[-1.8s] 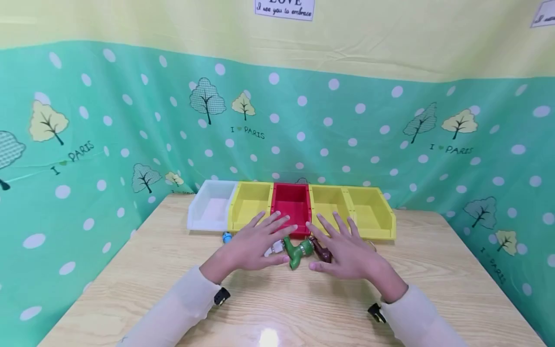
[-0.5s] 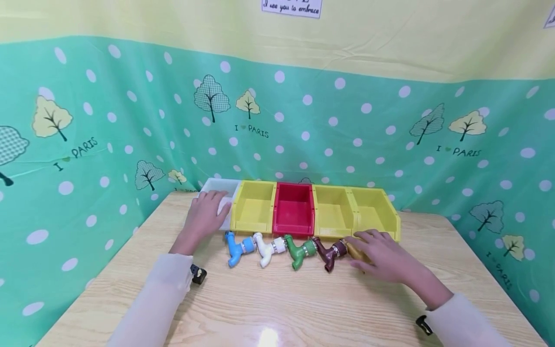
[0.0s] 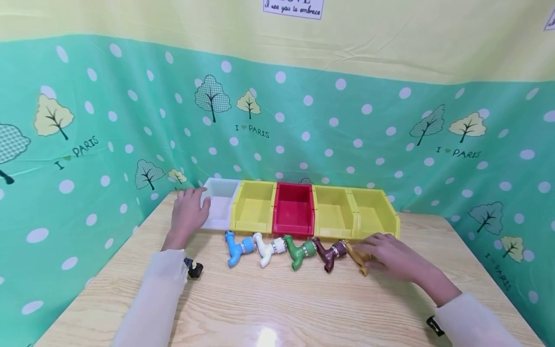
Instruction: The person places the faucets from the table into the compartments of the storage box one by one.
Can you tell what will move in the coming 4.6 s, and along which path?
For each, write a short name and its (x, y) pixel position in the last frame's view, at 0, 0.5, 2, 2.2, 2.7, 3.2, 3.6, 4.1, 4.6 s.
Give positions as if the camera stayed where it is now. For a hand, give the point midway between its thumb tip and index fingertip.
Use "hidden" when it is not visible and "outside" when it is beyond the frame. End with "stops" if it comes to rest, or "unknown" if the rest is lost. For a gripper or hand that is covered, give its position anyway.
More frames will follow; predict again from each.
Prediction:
orange faucet: (359, 258) (359, 258) (362, 257) (365, 247) (367, 227) (367, 216) (364, 215) (363, 216) (365, 220)
left hand: (201, 193) (192, 197) (190, 205) stops
right hand: (358, 260) (360, 265) (366, 271) (369, 262) (370, 242) (369, 230) stops

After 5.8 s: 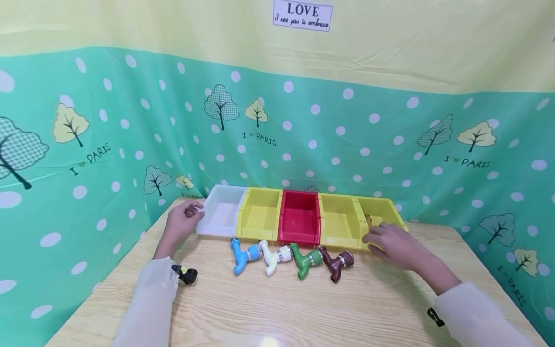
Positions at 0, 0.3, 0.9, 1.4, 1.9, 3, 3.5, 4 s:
dark brown faucet: (336, 263) (336, 263) (336, 263) (336, 263) (330, 263) (335, 261) (335, 247) (335, 228)
right hand: (366, 248) (357, 254) (339, 270) (333, 278) (330, 281) (337, 283) (337, 268) (333, 246)

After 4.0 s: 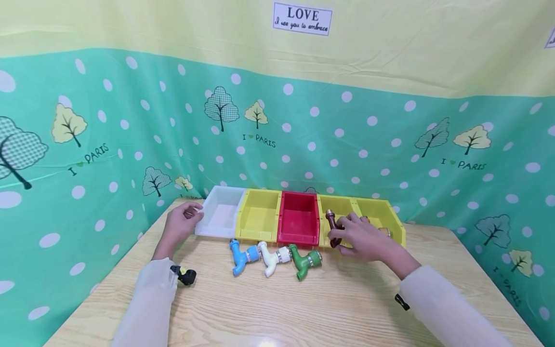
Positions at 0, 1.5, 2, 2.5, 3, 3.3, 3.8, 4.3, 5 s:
dark brown faucet: (334, 228) (329, 215) (329, 217) (328, 220) (333, 221) stops
right hand: (332, 247) (325, 229) (325, 232) (325, 235) (328, 235) (329, 234) (326, 244) (317, 260) (302, 274)

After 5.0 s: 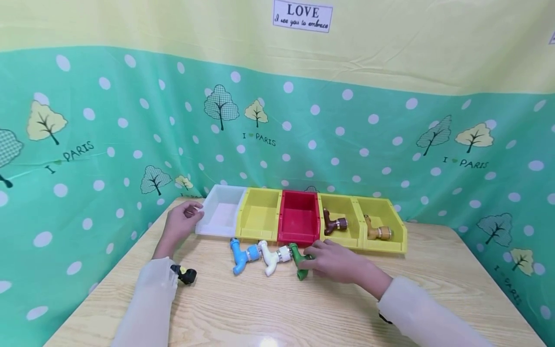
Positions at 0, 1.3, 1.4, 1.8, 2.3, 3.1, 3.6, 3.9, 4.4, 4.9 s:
green faucet: (300, 261) (299, 263) (300, 263) (303, 253) (299, 237) (294, 215) (293, 211) (293, 212) (291, 216) (293, 219)
right hand: (303, 273) (298, 282) (299, 282) (303, 272) (298, 255) (291, 230) (288, 226) stops

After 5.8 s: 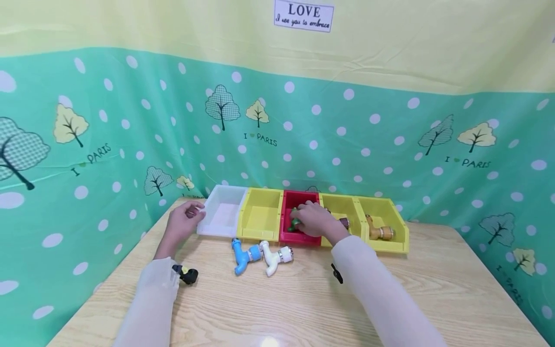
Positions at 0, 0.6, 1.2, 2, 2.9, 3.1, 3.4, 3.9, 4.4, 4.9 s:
left hand: (198, 210) (198, 211) (198, 211) (198, 211) (198, 209) (199, 203) (215, 205) (238, 229) (248, 259) (244, 271)
right hand: (291, 228) (306, 224) (351, 214) (397, 215) (410, 229) stops

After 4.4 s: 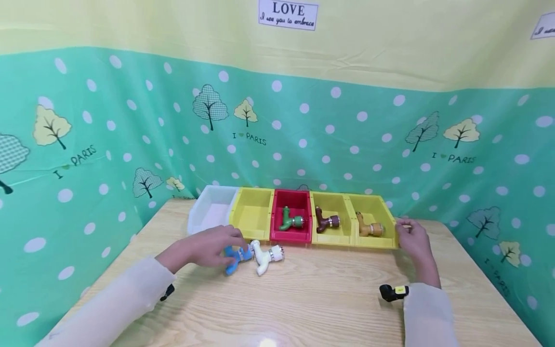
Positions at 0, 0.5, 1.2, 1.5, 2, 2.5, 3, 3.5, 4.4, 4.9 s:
blue faucet: (237, 256) (239, 256) (243, 254) (247, 244) (251, 223) (255, 214) stops
left hand: (238, 259) (234, 271) (235, 270) (241, 257) (245, 236) (248, 227) (250, 225) (251, 225) (252, 223) (258, 251)

